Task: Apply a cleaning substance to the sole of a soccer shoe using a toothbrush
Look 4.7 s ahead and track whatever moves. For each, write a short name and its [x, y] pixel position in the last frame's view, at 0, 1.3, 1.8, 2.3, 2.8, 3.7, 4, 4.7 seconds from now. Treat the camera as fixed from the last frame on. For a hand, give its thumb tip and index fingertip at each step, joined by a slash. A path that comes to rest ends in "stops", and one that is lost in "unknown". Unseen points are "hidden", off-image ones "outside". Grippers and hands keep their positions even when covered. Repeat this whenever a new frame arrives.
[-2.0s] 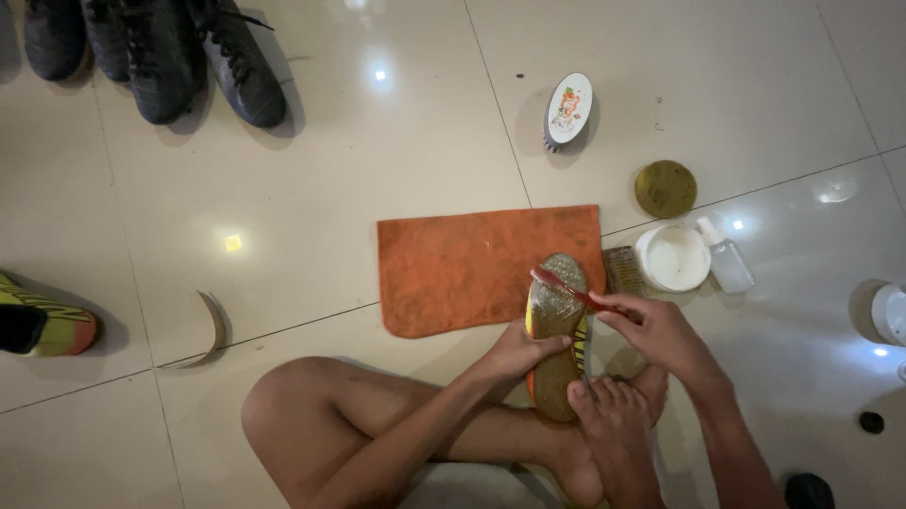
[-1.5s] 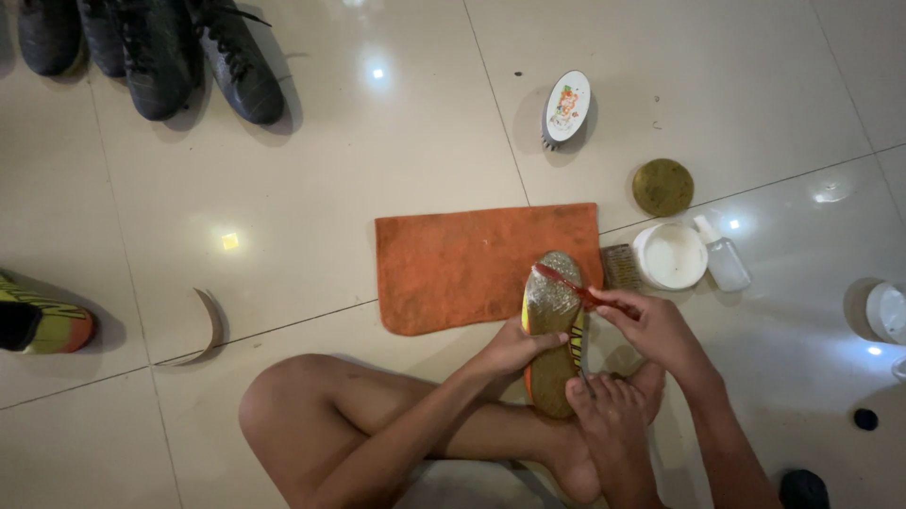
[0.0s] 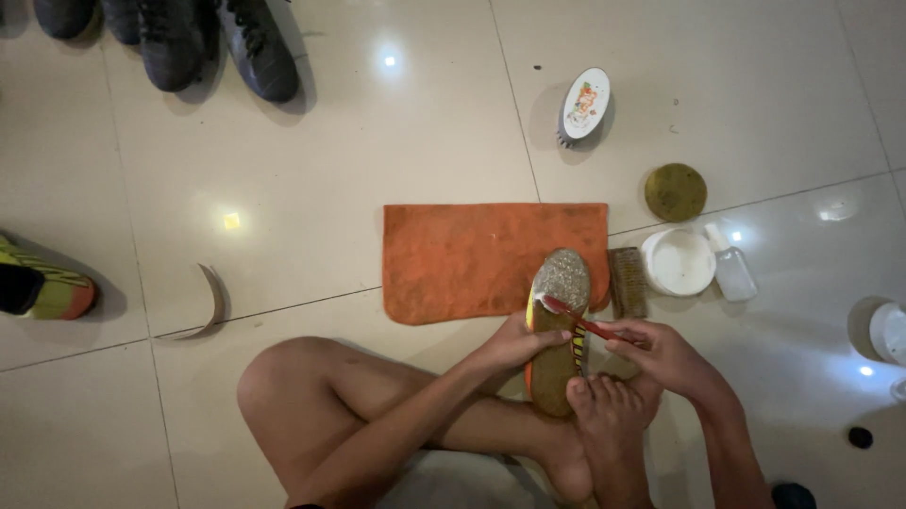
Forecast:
yellow soccer shoe with brown sole: [558, 329] [556, 330] [554, 329] [555, 330] [553, 326] [514, 284] [490, 275] [516, 294]
red toothbrush: [590, 327] [590, 321] [591, 329] [593, 313] [592, 306] [578, 264] [540, 279] [582, 259]
left hand: [576, 336]/[571, 324] [574, 334]/[572, 324] [573, 335]/[570, 324] [571, 333]/[569, 322] [571, 330]/[568, 319] [534, 290]/[521, 294] [512, 282]/[500, 289] [537, 296]/[527, 294]
right hand: [601, 338]/[592, 324] [604, 331]/[593, 318] [601, 337]/[592, 328] [602, 328]/[593, 313] [602, 320]/[594, 305] [596, 281]/[586, 268] [569, 298]/[556, 291] [599, 283]/[595, 276]

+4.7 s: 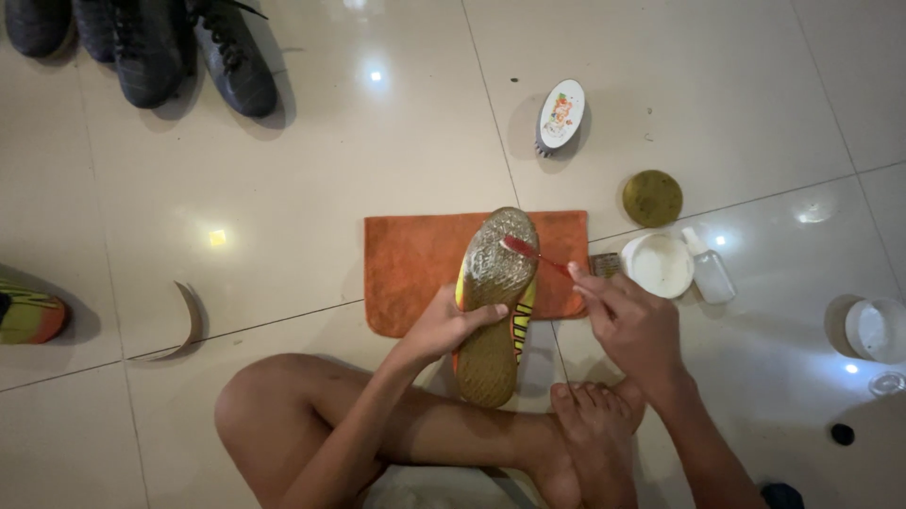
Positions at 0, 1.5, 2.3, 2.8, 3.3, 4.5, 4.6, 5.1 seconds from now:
yellow soccer shoe with brown sole: [494, 304] [463, 280] [474, 287] [482, 300] [485, 300] [491, 305] stops
red toothbrush: [559, 267] [532, 272] [544, 251] [534, 268] [532, 271] [533, 292] [560, 247] [552, 264]
left hand: [514, 305]/[505, 304] [484, 281]/[472, 286] [496, 296]/[481, 302] [500, 311]/[480, 323] [493, 313]/[475, 323] [505, 316]/[484, 329] [512, 318]/[492, 331] [511, 319]/[493, 332]
right hand: [577, 291]/[572, 284] [556, 295]/[550, 287] [571, 272]/[557, 262] [562, 294]/[548, 293] [559, 297]/[548, 297] [561, 305]/[555, 310] [579, 280]/[569, 278] [570, 294]/[564, 295]

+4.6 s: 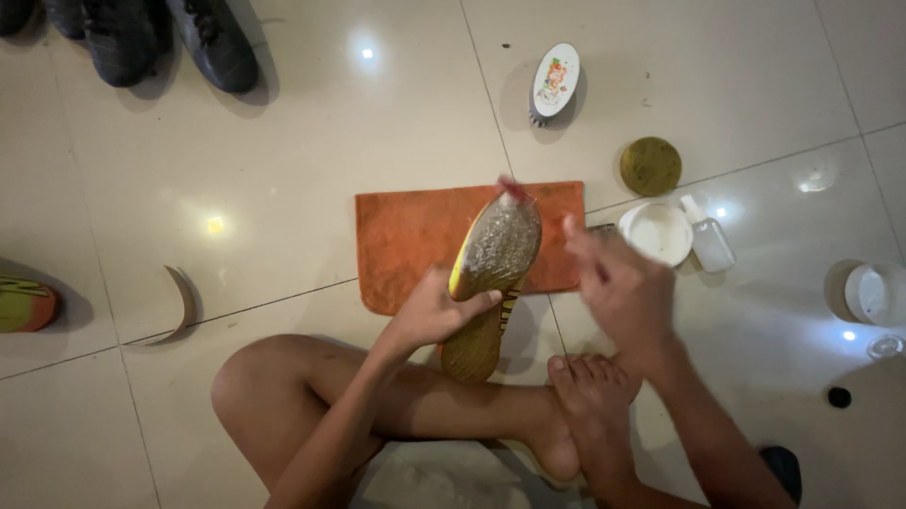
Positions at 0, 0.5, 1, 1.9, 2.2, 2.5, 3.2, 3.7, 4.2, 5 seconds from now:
yellow soccer shoe with brown sole: [487, 284] [487, 284] [487, 288] [475, 286] [473, 282] [477, 289] [488, 292] [483, 287] [487, 291] [488, 303]
red toothbrush: [552, 219] [544, 237] [541, 244] [524, 281] [544, 248] [559, 248] [543, 257] [533, 271] [566, 244] [568, 256]
left hand: [504, 293]/[484, 307] [503, 294]/[485, 308] [505, 296]/[486, 306] [494, 293]/[478, 298] [494, 291]/[476, 298] [496, 299]/[477, 304] [504, 302]/[483, 315] [492, 296]/[463, 311] [495, 304]/[467, 313] [510, 308]/[488, 319]
right hand: [572, 253]/[562, 251] [563, 267]/[557, 268] [562, 273]/[554, 271] [557, 299]/[561, 300] [570, 267]/[564, 260] [579, 270]/[574, 267] [563, 282]/[559, 276] [557, 292]/[552, 285] [577, 277]/[573, 275] [578, 280]/[579, 276]

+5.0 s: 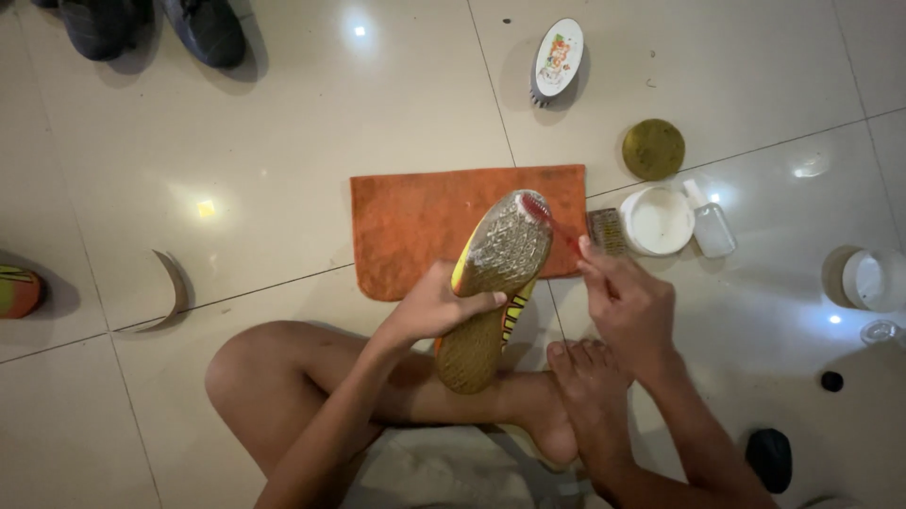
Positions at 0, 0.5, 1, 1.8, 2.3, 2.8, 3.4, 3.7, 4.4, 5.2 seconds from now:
yellow soccer shoe with brown sole: [490, 290] [468, 279] [457, 277] [452, 277] [451, 274] [461, 267] [462, 266] [465, 266] [464, 262] [458, 244]
red toothbrush: [571, 242] [530, 282] [548, 259] [561, 244] [543, 255] [528, 261] [527, 255] [531, 243] [529, 249] [535, 242]
left hand: [512, 295]/[490, 306] [486, 289]/[470, 288] [476, 286]/[460, 286] [476, 288]/[461, 279] [472, 282]/[456, 279] [474, 272]/[471, 263] [485, 268]/[469, 271] [487, 268]/[470, 270] [489, 272]/[476, 248] [483, 268]/[467, 227]
right hand: [581, 266]/[581, 262] [552, 317]/[544, 280] [575, 279]/[571, 281] [589, 266]/[578, 263] [580, 269]/[573, 271] [557, 289]/[546, 271] [550, 307]/[549, 273] [556, 267]/[551, 268] [545, 275]/[545, 267] [558, 265]/[553, 264]

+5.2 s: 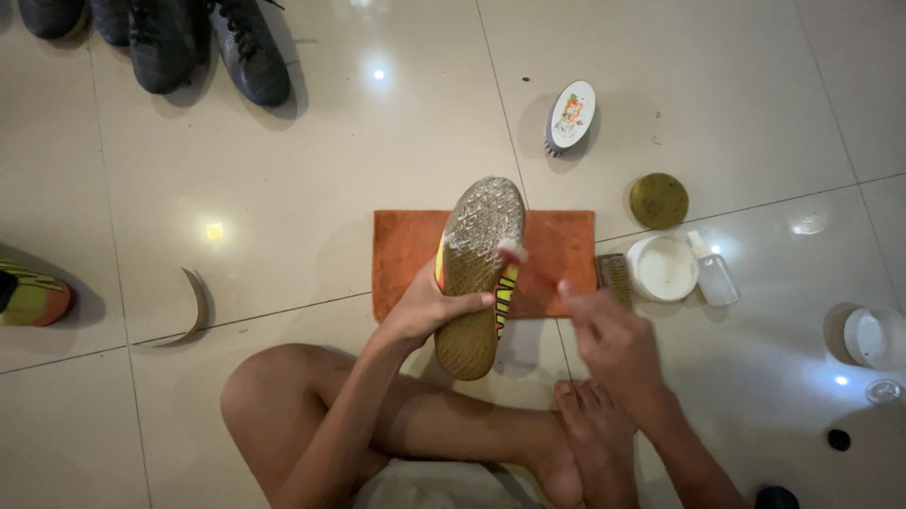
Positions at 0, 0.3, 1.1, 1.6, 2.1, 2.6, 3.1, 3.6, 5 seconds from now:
yellow soccer shoe with brown sole: [477, 279] [477, 278] [475, 286] [477, 287] [476, 281] [475, 280] [475, 280] [481, 286] [485, 295]
red toothbrush: [549, 281] [565, 263] [550, 281] [558, 272] [554, 274] [545, 284] [536, 295] [543, 292] [580, 265]
left hand: [500, 303]/[486, 263] [501, 302]/[486, 270] [501, 308]/[488, 284] [500, 308]/[487, 283] [501, 303]/[487, 277] [498, 301]/[485, 276] [498, 302]/[484, 279] [502, 305]/[488, 283] [509, 314]/[498, 291]
right hand: [570, 304]/[566, 303] [582, 289]/[577, 288] [570, 307]/[565, 302] [573, 296]/[567, 291] [567, 290]/[564, 286] [559, 304]/[551, 302] [549, 309]/[545, 302] [557, 307]/[550, 299] [587, 285]/[583, 275]

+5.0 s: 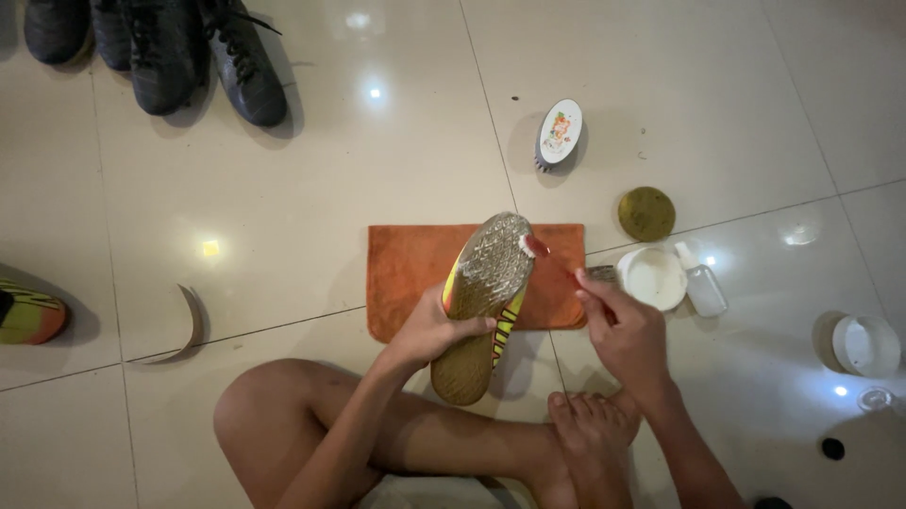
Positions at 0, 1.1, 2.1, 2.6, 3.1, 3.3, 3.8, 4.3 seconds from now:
yellow soccer shoe with brown sole: [478, 307] [480, 302] [488, 313] [486, 316] [490, 321] stops
red toothbrush: [571, 276] [554, 286] [542, 307] [529, 312] [527, 313] [556, 290] [552, 288] [536, 302]
left hand: [501, 325]/[491, 302] [506, 321]/[490, 299] [509, 331]/[498, 315] [503, 331]/[498, 313] [509, 338]/[499, 322] [515, 340]/[505, 325] [513, 344]/[503, 332] [504, 336]/[505, 316]
right hand: [578, 296]/[574, 285] [557, 302]/[555, 295] [551, 322]/[546, 309] [538, 330]/[536, 310] [536, 331]/[533, 316] [558, 313]/[557, 297] [558, 311]/[554, 292] [545, 326]/[542, 303]

